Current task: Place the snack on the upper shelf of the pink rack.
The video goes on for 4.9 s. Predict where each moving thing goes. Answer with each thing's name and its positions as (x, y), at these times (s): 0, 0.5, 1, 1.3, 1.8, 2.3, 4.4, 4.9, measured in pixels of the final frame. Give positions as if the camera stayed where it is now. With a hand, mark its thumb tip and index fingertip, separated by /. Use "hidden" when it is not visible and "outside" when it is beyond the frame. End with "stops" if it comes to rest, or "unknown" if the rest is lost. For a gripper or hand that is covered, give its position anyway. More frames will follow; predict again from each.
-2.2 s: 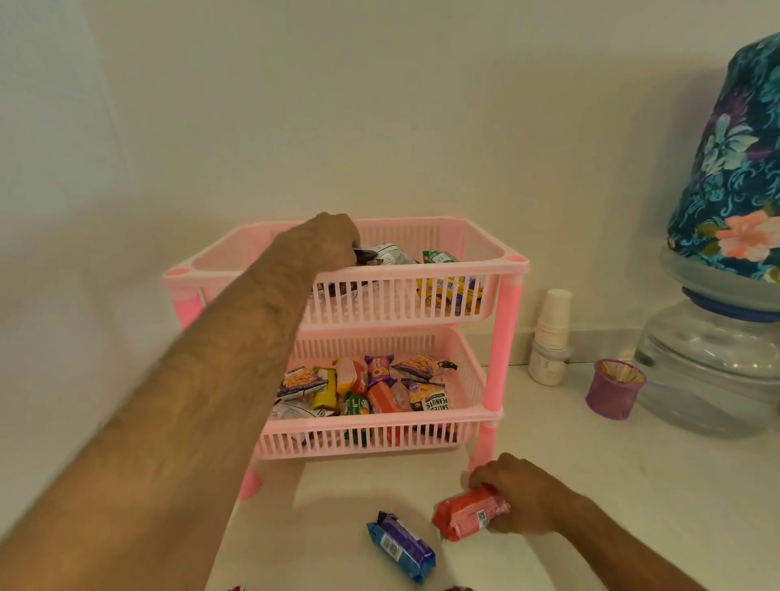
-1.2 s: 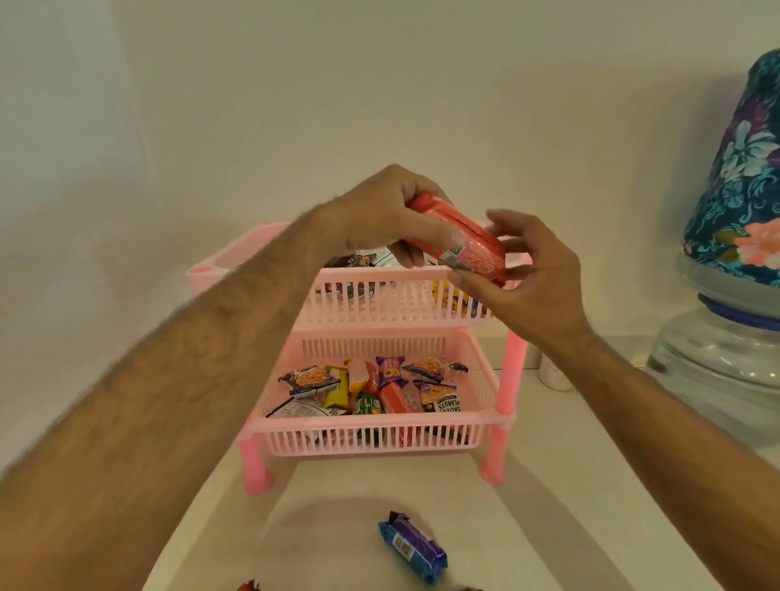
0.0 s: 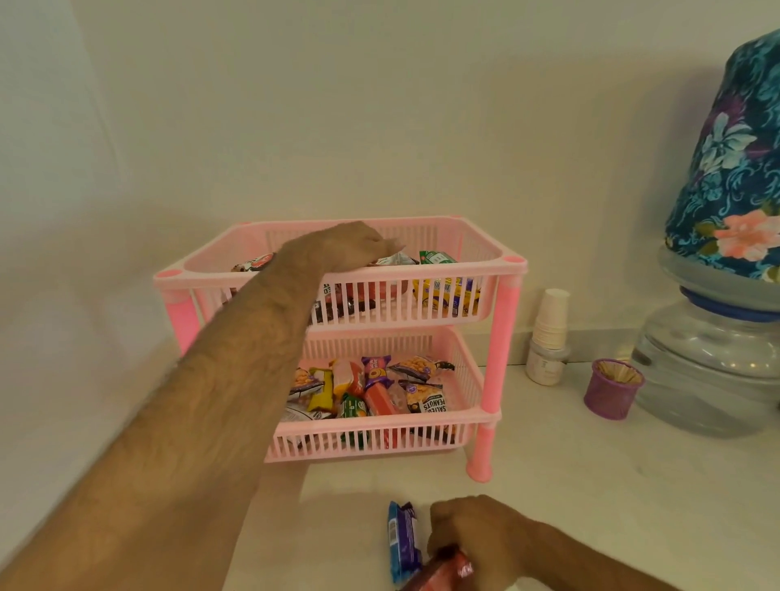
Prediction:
red cookie packet: (441, 573) (416, 309) (350, 228) (264, 242) hidden hidden hidden hidden
left hand: (407, 238)/(393, 255) (417, 204)/(416, 233) (343, 203)/(344, 180) (275, 234)/(271, 213) (300, 275)/(272, 266) (313, 237)/(280, 265) unknown
right hand: (441, 569)/(430, 544) (415, 353)/(414, 329) (378, 344)/(390, 323) (399, 514)/(415, 459) (398, 546)/(405, 495) (384, 561)/(391, 520) (408, 559)/(416, 548) (416, 540)/(416, 489)

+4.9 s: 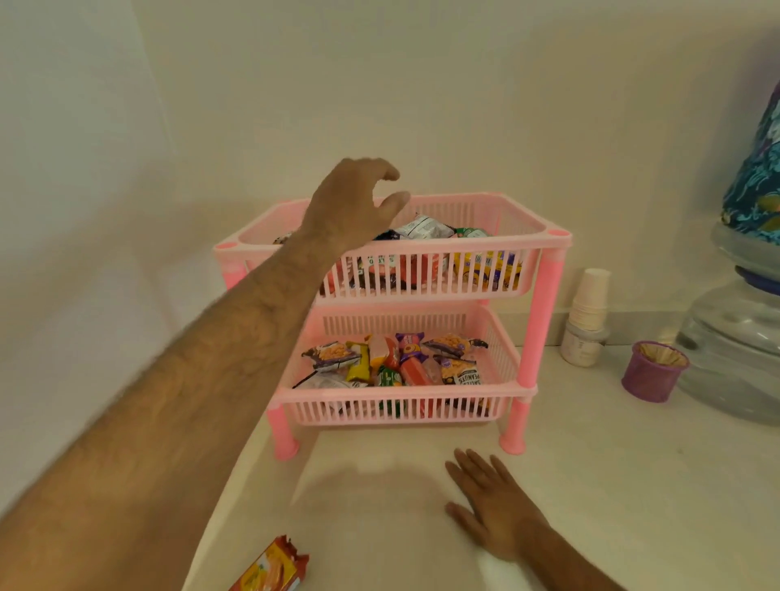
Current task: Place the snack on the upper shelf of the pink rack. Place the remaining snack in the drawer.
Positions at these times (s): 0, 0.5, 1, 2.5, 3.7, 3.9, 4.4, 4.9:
left hand: (404, 192)/(394, 177) (408, 394)/(396, 363) (497, 559)/(463, 511) outside outside stops
right hand: (451, 502)/(450, 457) (454, 529)/(468, 474) (492, 562)/(495, 500) outside outside outside outside outside

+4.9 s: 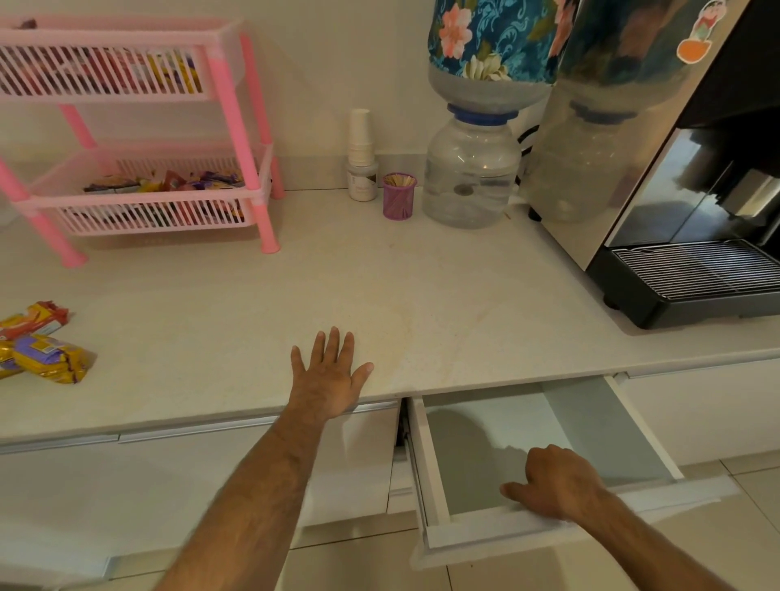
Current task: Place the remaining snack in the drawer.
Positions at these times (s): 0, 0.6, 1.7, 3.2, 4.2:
red and orange snack packet: (32, 320) (32, 320) (72, 314) (285, 293) (319, 284)
yellow and purple snack packet: (51, 358) (51, 358) (66, 354) (535, 393) (528, 452)
yellow and purple snack packet: (6, 359) (6, 359) (52, 362) (298, 337) (391, 313)
white drawer: (570, 512) (553, 466) stops
left hand: (366, 362)/(346, 333) (307, 365)/(298, 351) (62, 323)/(57, 304) (326, 351)/(295, 331) (421, 312)/(392, 311)
right hand: (499, 483)/(539, 488) (408, 389)/(430, 402) (69, 374)/(77, 339) (545, 407)/(538, 384) (502, 430)/(509, 408)

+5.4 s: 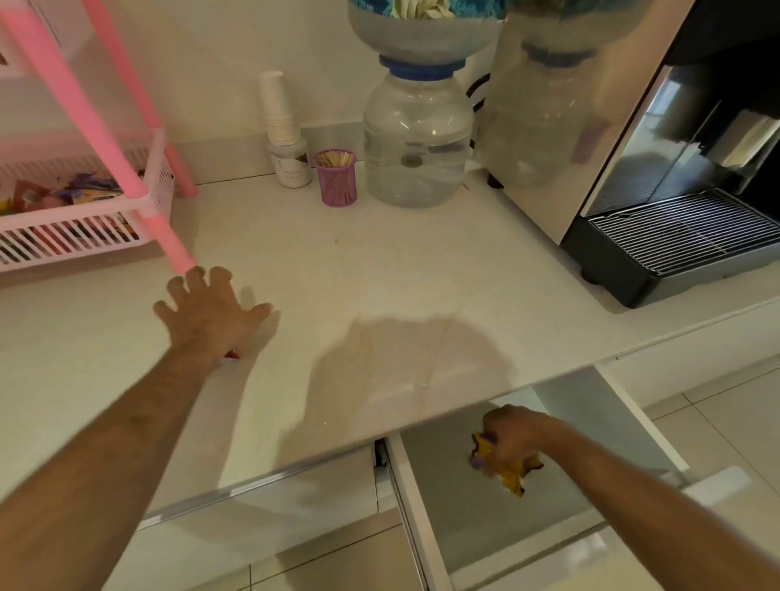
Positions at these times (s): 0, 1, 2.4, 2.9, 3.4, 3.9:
red and orange snack packet: (230, 353) (313, 326) (425, 451) (430, 453) (462, 497) (462, 497)
yellow and purple snack packet: (497, 462) (485, 464) (484, 446) stops
white drawer: (573, 524) (573, 524) (573, 524) (573, 524) (573, 524) (545, 485)
left hand: (268, 311)/(224, 290) (331, 334)/(323, 302) (354, 346)/(327, 310) (354, 345)/(327, 309) (348, 354)/(327, 321) (350, 363)/(327, 328)
right hand: (481, 472)/(502, 458) (462, 466)/(496, 455) (443, 479)/(447, 458) (424, 462)/(438, 438) (479, 551)/(486, 509) (451, 509)/(483, 418)

